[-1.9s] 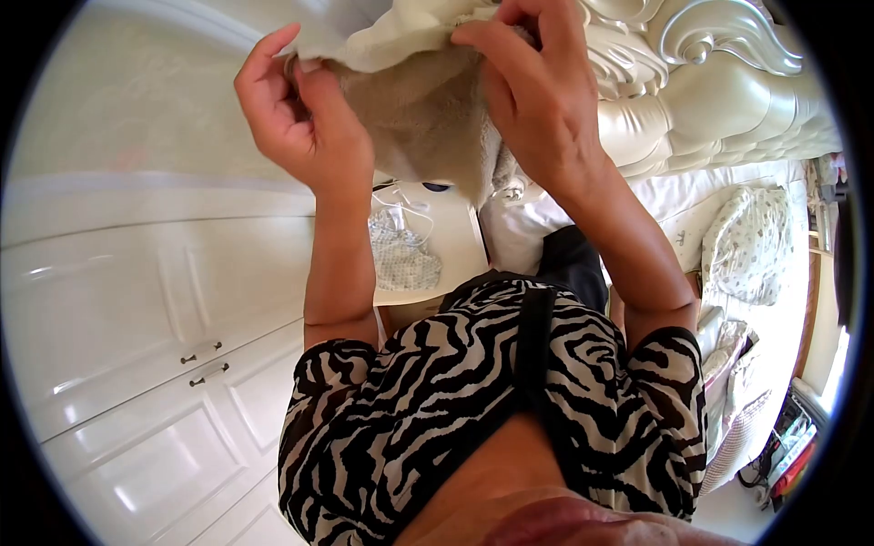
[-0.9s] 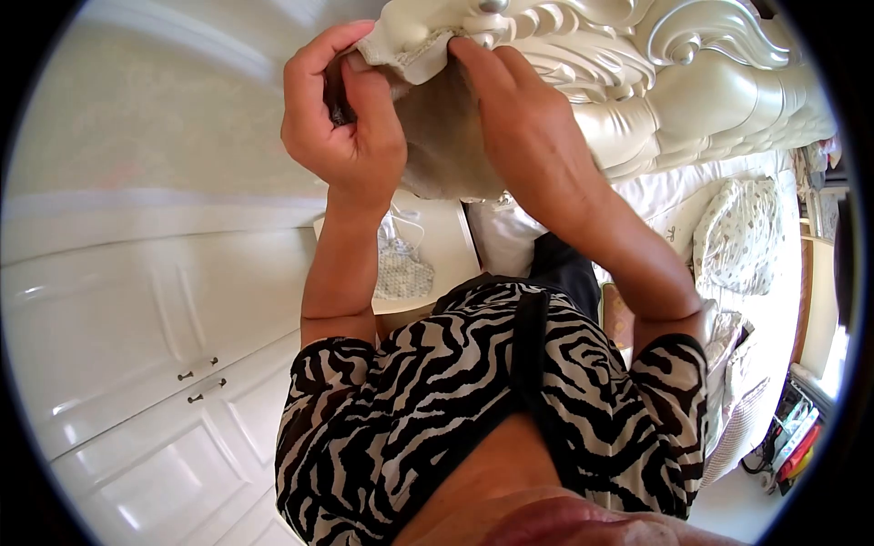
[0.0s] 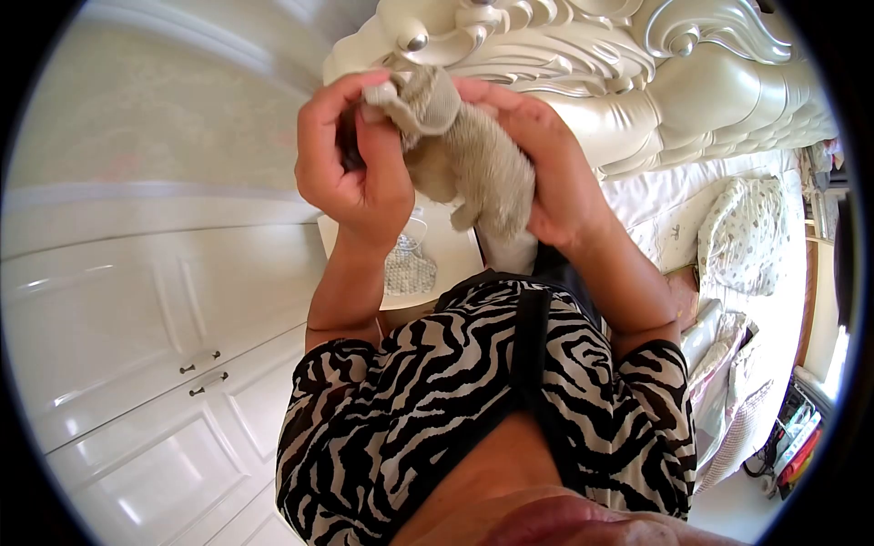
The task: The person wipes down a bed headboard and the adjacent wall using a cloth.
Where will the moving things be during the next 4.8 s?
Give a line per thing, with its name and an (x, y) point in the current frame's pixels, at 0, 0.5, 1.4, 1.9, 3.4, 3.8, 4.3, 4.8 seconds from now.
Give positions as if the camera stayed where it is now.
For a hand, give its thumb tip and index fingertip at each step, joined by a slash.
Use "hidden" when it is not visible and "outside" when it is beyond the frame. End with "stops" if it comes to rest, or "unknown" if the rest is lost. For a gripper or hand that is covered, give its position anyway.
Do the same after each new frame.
beige cleaning cloth: (457, 143) (450, 183) (383, 110) (406, 163) (557, 71) (455, 107) (459, 145) (551, 71)
left hand: (367, 104)/(370, 75) (435, 196)/(442, 166) (389, 117)/(368, 94) (419, 156)/(387, 135) (526, 88)/(533, 61) (434, 113)/(424, 85) (462, 142)/(450, 103) (525, 92)/(524, 86)
right hand: (481, 110)/(433, 85) (470, 176)/(442, 132) (567, 129)/(560, 79) (563, 143)/(580, 103) stops

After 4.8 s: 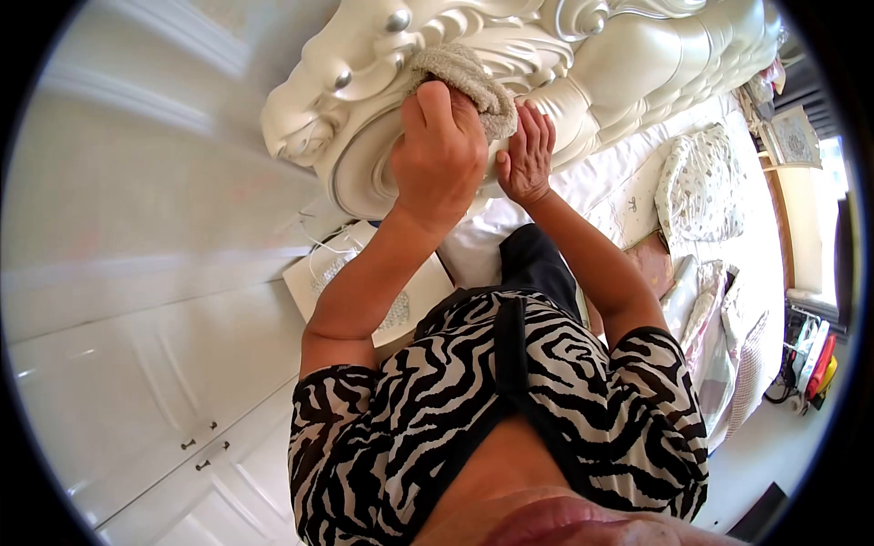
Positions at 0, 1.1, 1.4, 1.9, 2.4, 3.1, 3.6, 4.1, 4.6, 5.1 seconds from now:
beige cleaning cloth: (471, 82) (571, 97) (435, 69) (578, 79) (571, 83) (563, 89) (540, 108) (487, 115) (434, 199) (388, 192)
left hand: (451, 107)/(448, 102) (418, 22)/outside (405, 18)/outside (426, 18)/outside (421, 20)/outside (414, 22)/outside (406, 23)/outside (411, 23)/outside (406, 19)/outside (403, 15)/outside
right hand: (498, 148)/(510, 105) (604, 63)/(597, 46) (407, 132)/(385, 85) (543, 101)/(571, 61) (653, 22)/(671, 8) (527, 116)/(534, 102) (509, 131)/(520, 118) (441, 140)/(445, 134) (433, 221)/(425, 205) (390, 205)/(392, 192)

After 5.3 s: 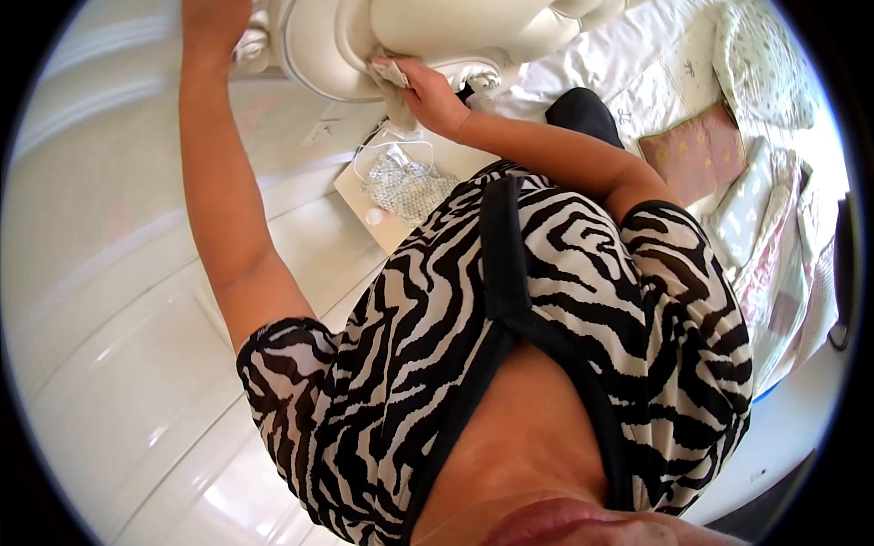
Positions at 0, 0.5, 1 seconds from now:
beige cleaning cloth: (392, 82) (477, 64) (503, 73)
right hand: (401, 84)/(380, 62) (480, 69)/(482, 57) (505, 73)/(504, 68)

